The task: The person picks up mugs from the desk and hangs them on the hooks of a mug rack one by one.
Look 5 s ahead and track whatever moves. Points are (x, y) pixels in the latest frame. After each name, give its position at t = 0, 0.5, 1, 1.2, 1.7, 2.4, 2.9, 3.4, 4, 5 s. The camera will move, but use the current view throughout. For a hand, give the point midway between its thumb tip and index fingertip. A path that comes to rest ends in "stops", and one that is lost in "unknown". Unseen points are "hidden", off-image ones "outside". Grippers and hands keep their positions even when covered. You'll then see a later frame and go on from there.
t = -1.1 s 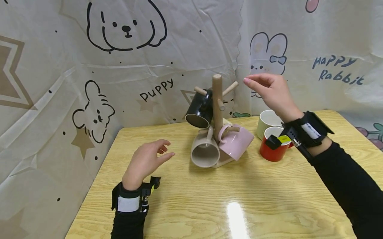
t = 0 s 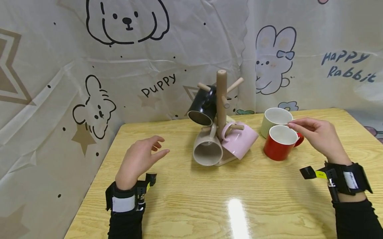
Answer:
red mug: (281, 143) (281, 143) (281, 142) (282, 144) (290, 137) (262, 138) (232, 152) (228, 161) (225, 164) (222, 164)
left hand: (163, 145) (164, 147) (166, 148) (166, 149) (166, 149) (167, 149) (168, 150) (172, 147) (207, 147) (215, 152)
right hand: (283, 125) (295, 128) (291, 136) (291, 137) (298, 129) (273, 127) (246, 140) (239, 151) (239, 151) (240, 147)

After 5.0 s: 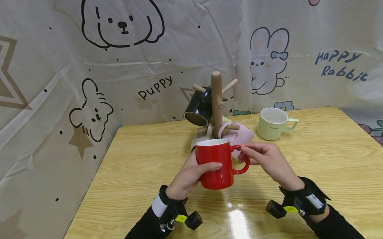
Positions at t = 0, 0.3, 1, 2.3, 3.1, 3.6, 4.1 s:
red mug: (215, 163) (210, 148) (210, 130) (214, 123) (215, 124) (219, 124) (220, 124)
left hand: (212, 152) (203, 141) (204, 125) (206, 120) (205, 123) (201, 123) (199, 122)
right hand: (236, 147) (250, 134) (252, 136) (243, 143) (241, 145) stops

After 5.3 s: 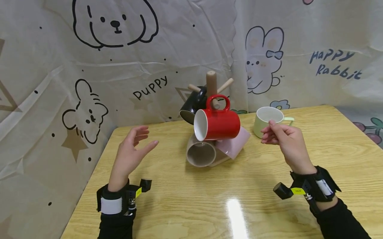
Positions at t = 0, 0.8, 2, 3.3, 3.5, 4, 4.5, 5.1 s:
wooden mug rack: (212, 90) (212, 90) (212, 90) (218, 103) (219, 110) (218, 112) (214, 113) (214, 115)
left hand: (151, 134) (156, 151) (159, 155) (162, 155) stops
right hand: (259, 127) (262, 133) (227, 87) (228, 94) (227, 96) (219, 97) (211, 99) (212, 107)

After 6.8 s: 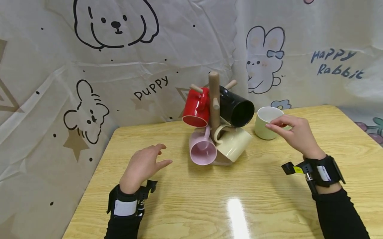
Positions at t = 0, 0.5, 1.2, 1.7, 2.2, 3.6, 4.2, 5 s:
light green ribbed mug: (268, 122) (268, 122) (267, 125) (272, 131) hidden (201, 167) stops
left hand: (165, 153) (166, 155) (165, 156) (166, 156) (166, 155) (181, 147) (202, 150) (202, 152)
right hand: (262, 126) (283, 118) (283, 120) (296, 124) (280, 134) (232, 153) (231, 153) (230, 149)

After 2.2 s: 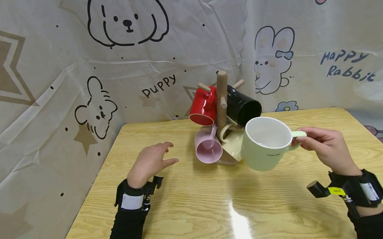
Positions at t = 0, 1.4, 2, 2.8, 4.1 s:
light green ribbed mug: (266, 143) (210, 163) (210, 163) (210, 164) (213, 130)
left hand: (172, 152) (188, 144) (209, 148) (208, 150) (202, 123)
right hand: (287, 135) (238, 152) (237, 152) (236, 148) (250, 137)

